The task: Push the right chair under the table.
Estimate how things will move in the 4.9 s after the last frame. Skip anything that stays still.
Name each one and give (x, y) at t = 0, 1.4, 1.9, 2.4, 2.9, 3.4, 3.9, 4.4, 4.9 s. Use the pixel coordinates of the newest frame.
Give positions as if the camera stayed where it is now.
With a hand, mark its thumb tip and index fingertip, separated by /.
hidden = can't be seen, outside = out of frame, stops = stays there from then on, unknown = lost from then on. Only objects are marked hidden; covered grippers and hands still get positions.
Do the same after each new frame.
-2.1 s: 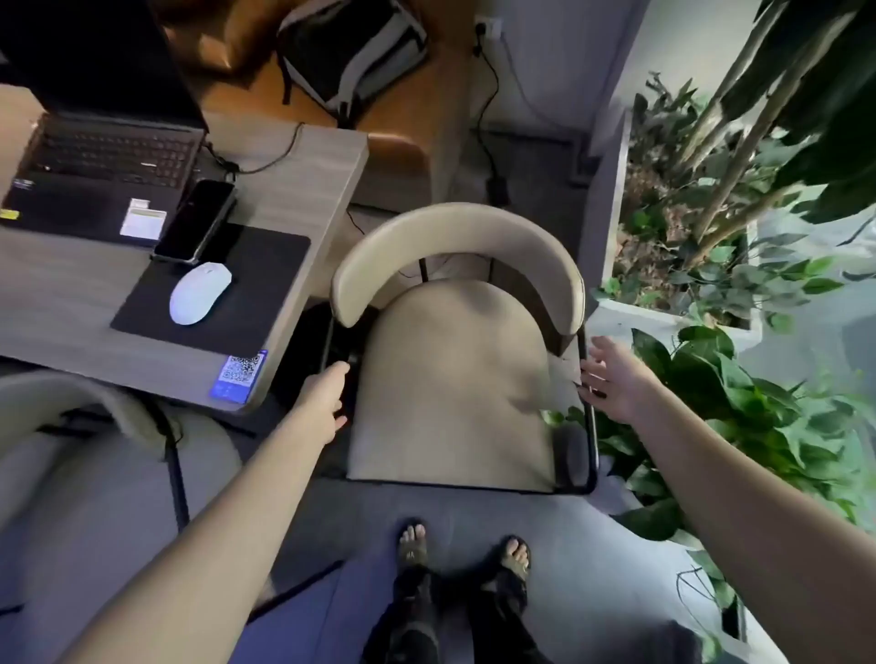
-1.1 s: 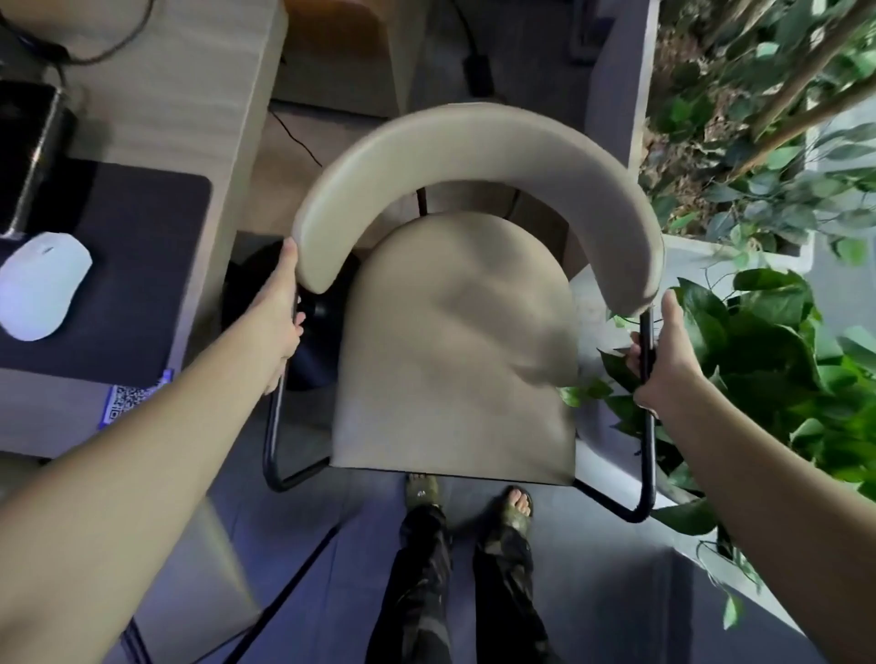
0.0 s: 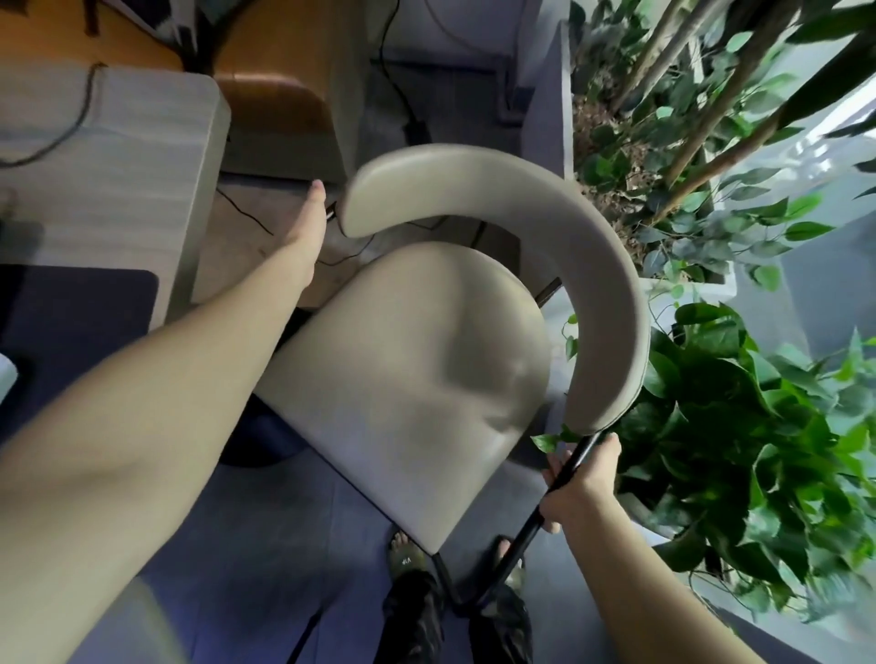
beige chair with black metal frame: (431, 363) (461, 379) (473, 364) (465, 344) (460, 343) (431, 358) (402, 347) (400, 347) (387, 343)
left hand: (320, 182)/(309, 212) (428, 577)/(453, 561) (304, 523)/(320, 520) (341, 463)/(353, 460) (342, 479)/(375, 464) (281, 481)/(317, 474) (283, 483)/(301, 475) (343, 478)/(369, 478) (326, 473)/(342, 480)
right hand: (601, 424)/(567, 427) (600, 376)/(603, 375) (578, 431)/(580, 419) (573, 400)/(573, 426) (569, 407)/(595, 399) (542, 430)/(555, 422) (520, 386)/(546, 401) (530, 393)/(547, 381) (518, 390)/(537, 380)

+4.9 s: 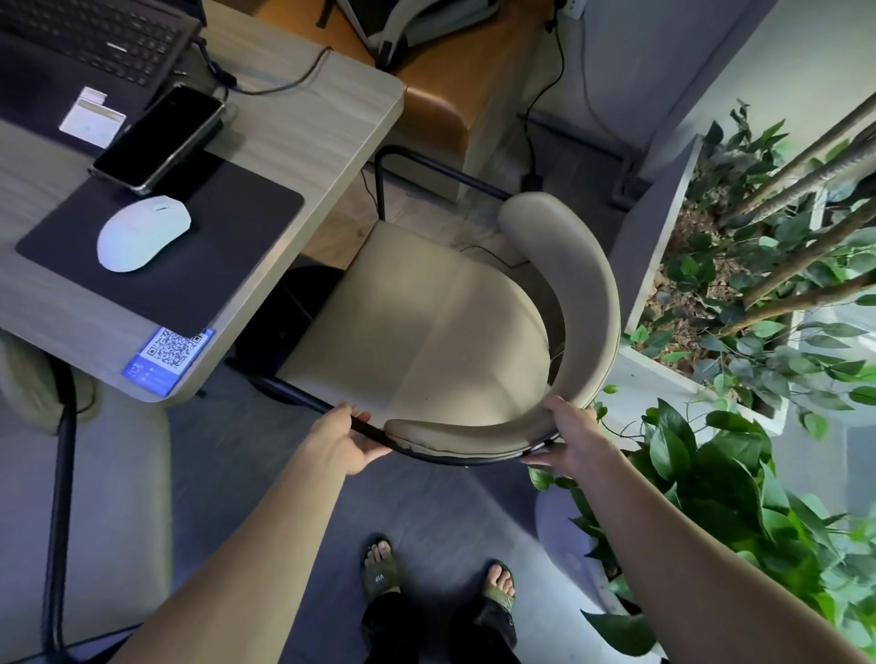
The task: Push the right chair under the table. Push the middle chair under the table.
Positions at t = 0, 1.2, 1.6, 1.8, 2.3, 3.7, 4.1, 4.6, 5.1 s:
beige chair with black metal frame: (438, 333) (448, 344) (453, 358) stops
beige chair with black metal frame: (75, 513) (75, 513) (75, 513) (75, 513) (75, 513) (54, 477) (51, 488) (60, 512) (73, 525)
left hand: (354, 400)/(365, 410) (360, 415)/(372, 428) (170, 481)/(183, 495) outside outside outside outside outside outside
right hand: (536, 406)/(555, 409) (562, 423)/(562, 432) (481, 487)/(471, 483) (384, 561)/(371, 558) outside outside/(100, 539) (43, 534)/(54, 545) (55, 484)/(90, 489) (54, 477)/(109, 468)

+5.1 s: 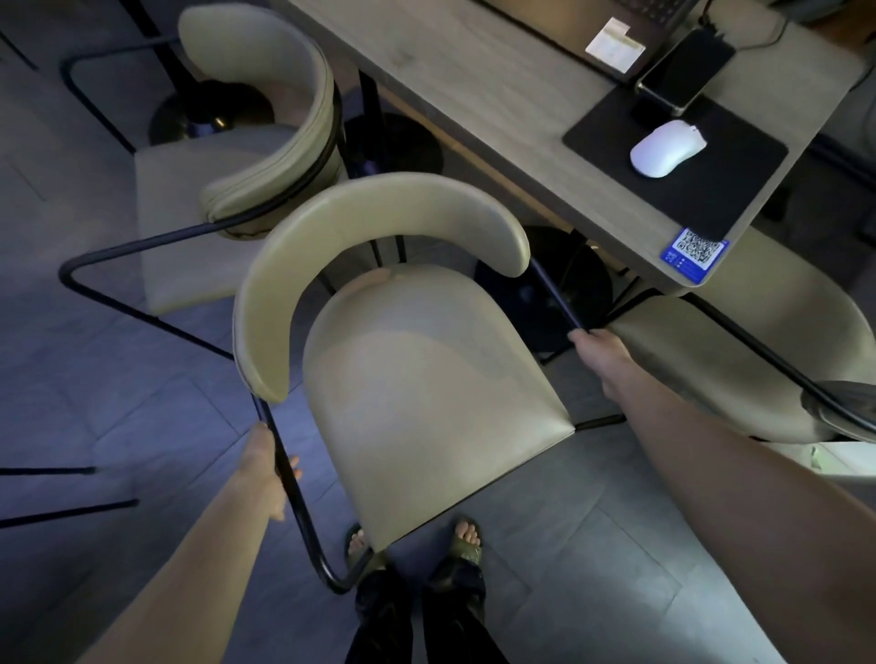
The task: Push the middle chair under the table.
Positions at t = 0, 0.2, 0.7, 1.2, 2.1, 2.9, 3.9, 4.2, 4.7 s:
left hand: (268, 408)/(294, 429) (241, 377)/(239, 381) (264, 322)/(252, 345) (264, 360)/(244, 379) (254, 344)/(232, 365) (259, 347)/(244, 347) (306, 428)/(286, 428) (283, 380)/(262, 397) (284, 342)/(270, 340)
right hand: (572, 327)/(573, 336) (573, 325)/(576, 332) (584, 331)/(595, 341) (574, 308)/(573, 309) (358, 396)/(360, 408) (289, 409)/(278, 438) (349, 456)/(356, 489) (354, 451)/(366, 480) (266, 459)/(300, 400)

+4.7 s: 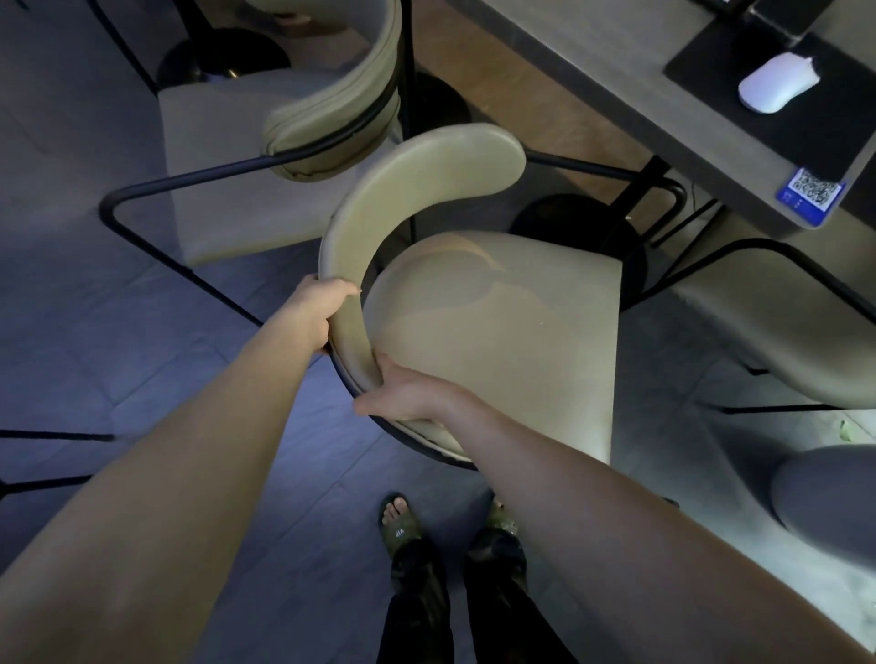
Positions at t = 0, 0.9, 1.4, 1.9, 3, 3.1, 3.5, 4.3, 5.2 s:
beige chair with black metal frame: (479, 335) (488, 366) (500, 387) (492, 373) (466, 361) (468, 357) (486, 334) (463, 308) (476, 299)
left hand: (363, 284)/(341, 285) (373, 410)/(349, 402) (393, 410)/(354, 426) (388, 290)/(360, 303) (345, 285)/(323, 302) (350, 284)/(329, 304) (369, 277)/(344, 302) (348, 243)/(327, 270) (287, 213)/(293, 237)
right hand: (356, 407)/(377, 350) (434, 529)/(411, 445) (503, 496)/(523, 527) (579, 508)/(619, 505) (598, 461)/(595, 472) (609, 452)/(606, 464) (637, 413)/(634, 425) (605, 355)/(615, 380) (546, 311)/(574, 324)

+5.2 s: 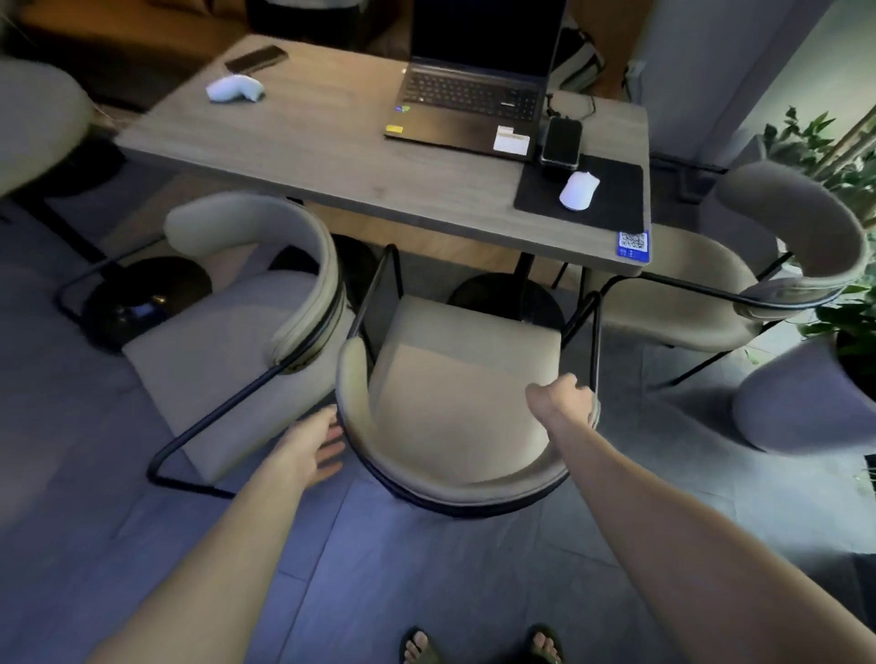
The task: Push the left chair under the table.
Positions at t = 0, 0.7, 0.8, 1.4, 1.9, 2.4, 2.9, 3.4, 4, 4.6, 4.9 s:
beige chair with black metal frame: (239, 363) (239, 363) (239, 363) (250, 353) (250, 353) (256, 352) (246, 338) (242, 339) (229, 347) stops
left hand: (341, 409)/(342, 422) (261, 396)/(290, 393) (255, 380)/(287, 375) (287, 329)/(304, 347) (283, 346)/(292, 355) (252, 366)/(253, 361) (178, 358)/(191, 369) (232, 348)/(237, 372) (177, 385)/(181, 392) (173, 368)/(164, 408) (182, 385)/(169, 405)
right hand: (540, 393)/(558, 391) (365, 301)/(364, 305) (353, 292)/(355, 296) (301, 275)/(346, 285) (311, 299)/(326, 296) (299, 325)/(317, 324) (243, 330)/(274, 350) (286, 291)/(322, 296) (264, 340)/(287, 336) (275, 297)/(323, 307) (285, 305)/(299, 299)

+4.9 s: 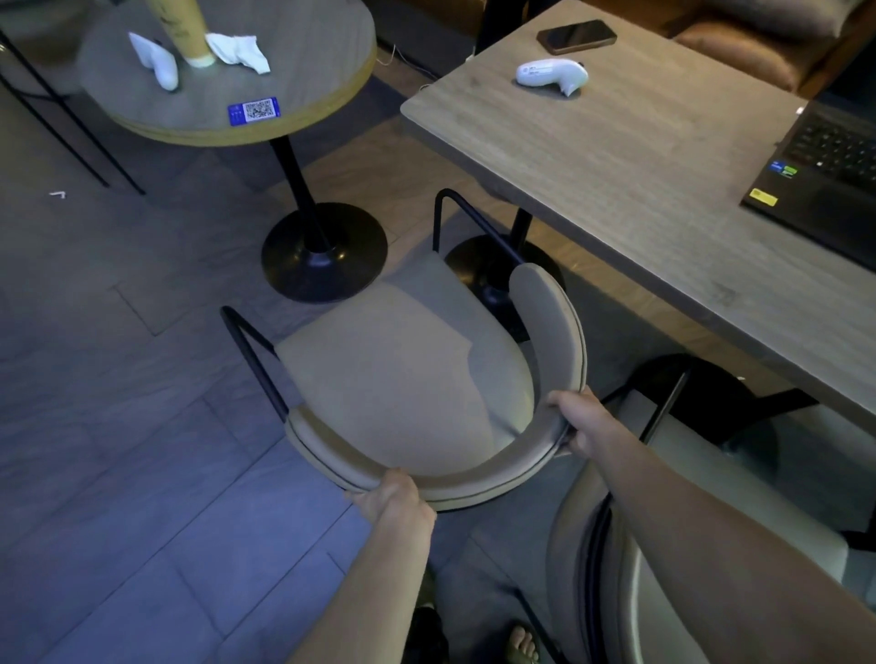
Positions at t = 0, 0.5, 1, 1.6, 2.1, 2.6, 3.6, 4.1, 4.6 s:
beige chair with black metal frame: (418, 376) (409, 399) (432, 412) (431, 408) (446, 415) (457, 402) (455, 402) (464, 403) (475, 404)
left hand: (397, 462)/(368, 468) (324, 480)/(299, 478) (329, 443)/(307, 450) (311, 401)/(293, 415) (334, 357)/(320, 363) (363, 312)/(341, 318) (325, 374)/(291, 365) (331, 383)/(308, 370) (514, 395)/(490, 372)
right hand: (544, 404)/(558, 396) (502, 468)/(522, 455) (533, 468)/(547, 486) (557, 425)/(570, 425) (551, 488)/(563, 485) (535, 464)/(538, 484) (536, 460)/(540, 488) (564, 468)/(561, 485) (662, 486)/(673, 497)

